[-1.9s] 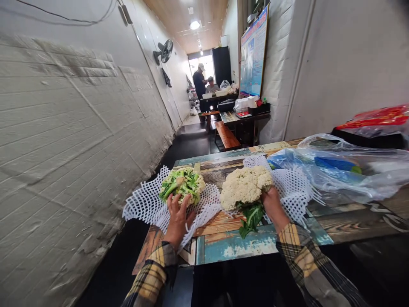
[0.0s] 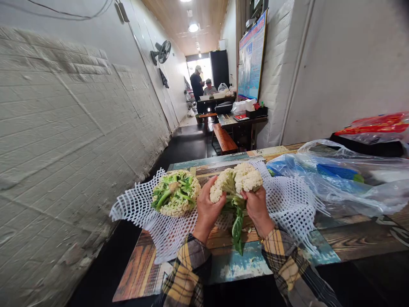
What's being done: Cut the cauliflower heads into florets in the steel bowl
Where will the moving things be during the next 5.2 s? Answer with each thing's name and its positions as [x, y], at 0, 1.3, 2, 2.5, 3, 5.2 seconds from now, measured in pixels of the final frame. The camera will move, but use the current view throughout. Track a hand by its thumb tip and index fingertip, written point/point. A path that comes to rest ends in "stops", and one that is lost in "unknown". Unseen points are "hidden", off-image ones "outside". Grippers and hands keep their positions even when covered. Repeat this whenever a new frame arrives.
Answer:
white cauliflower head: [236, 183] [213, 183] [217, 187] [222, 189] [224, 186] [217, 190]
left hand: [221, 193]/[216, 178] [199, 194]/[194, 181] [207, 199]/[202, 183] [208, 201]/[205, 185] [205, 196]/[201, 183] [206, 203]/[198, 190]

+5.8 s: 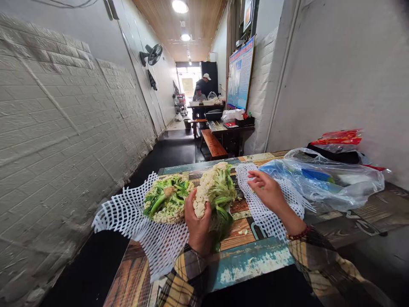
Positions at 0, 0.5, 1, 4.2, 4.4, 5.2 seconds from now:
white cauliflower head: [215, 189] [219, 190] [223, 189] [242, 188] [242, 189] [244, 197]
left hand: [206, 202]/[196, 190] [212, 206]/[204, 193] [214, 207]/[206, 192] [233, 202]/[238, 191] [238, 210]/[240, 196] [229, 201]/[235, 180]
right hand: [249, 184]/[248, 175] [226, 199]/[223, 174] [229, 190]/[231, 173] [252, 183]/[255, 175] unknown

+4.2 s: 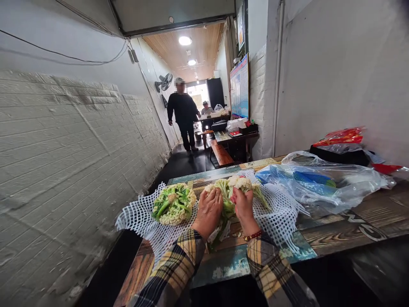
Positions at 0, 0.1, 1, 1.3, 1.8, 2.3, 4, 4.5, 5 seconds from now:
white cauliflower head: [227, 193] [226, 194] [227, 201] [232, 202] [237, 205] [233, 206] [217, 196] [224, 193] hidden
left hand: [219, 205]/[224, 196] [222, 211]/[225, 200] [215, 204]/[222, 186] [217, 216]/[218, 195] [221, 219]/[222, 201] unknown

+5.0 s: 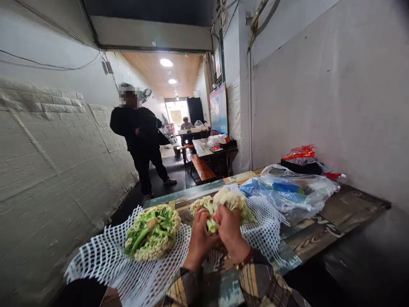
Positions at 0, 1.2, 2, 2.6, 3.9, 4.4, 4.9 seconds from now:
white cauliflower head: hidden [221, 226] [216, 228] [210, 231] [218, 217] [220, 227] [216, 225]
curved green stem piece: hidden [265, 198] [268, 208] stops
green-stemmed cauliflower floret: hidden hidden hidden hidden [240, 194] [257, 204] [258, 210]

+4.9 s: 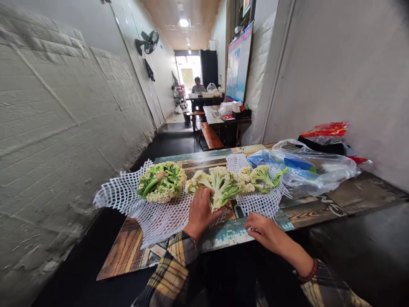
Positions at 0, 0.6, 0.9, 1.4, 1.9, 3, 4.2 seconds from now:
white cauliflower head: [216, 185] [217, 187] [217, 187] [210, 174] [204, 180] [206, 179] [210, 187]
left hand: [220, 206]/[214, 197] [224, 212]/[218, 198] [224, 215]/[217, 195] [213, 195]/[207, 182] [208, 202]/[203, 190] [207, 186]/[209, 178] [215, 193]/[211, 179]
right hand: [252, 228]/[245, 228] [228, 203]/[222, 194] [226, 200]/[225, 189] [210, 187]/[204, 179] [191, 183]/[201, 181] [211, 180]/[209, 179] [215, 158]/[217, 168]

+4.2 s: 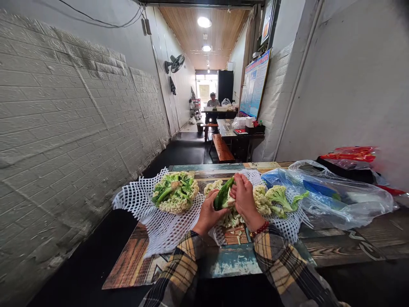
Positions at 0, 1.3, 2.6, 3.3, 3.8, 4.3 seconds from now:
white cauliflower head: [226, 203] [222, 199] [225, 197] [227, 202] [227, 196] [223, 194]
large cauliflower floret: hidden hidden [216, 188] [221, 186] [251, 174] [262, 198]
long green cauliflower leaf: [224, 193] [245, 234] stops
left hand: [230, 210]/[227, 195] [223, 217]/[224, 200] [229, 215]/[226, 202] [228, 216]/[226, 206] [225, 212]/[223, 198] [222, 210]/[222, 197]
right hand: [235, 174]/[236, 183] [221, 195]/[218, 195] [223, 198]/[224, 197] [220, 196]/[221, 193] [242, 178]/[243, 189] [272, 200]/[269, 189]

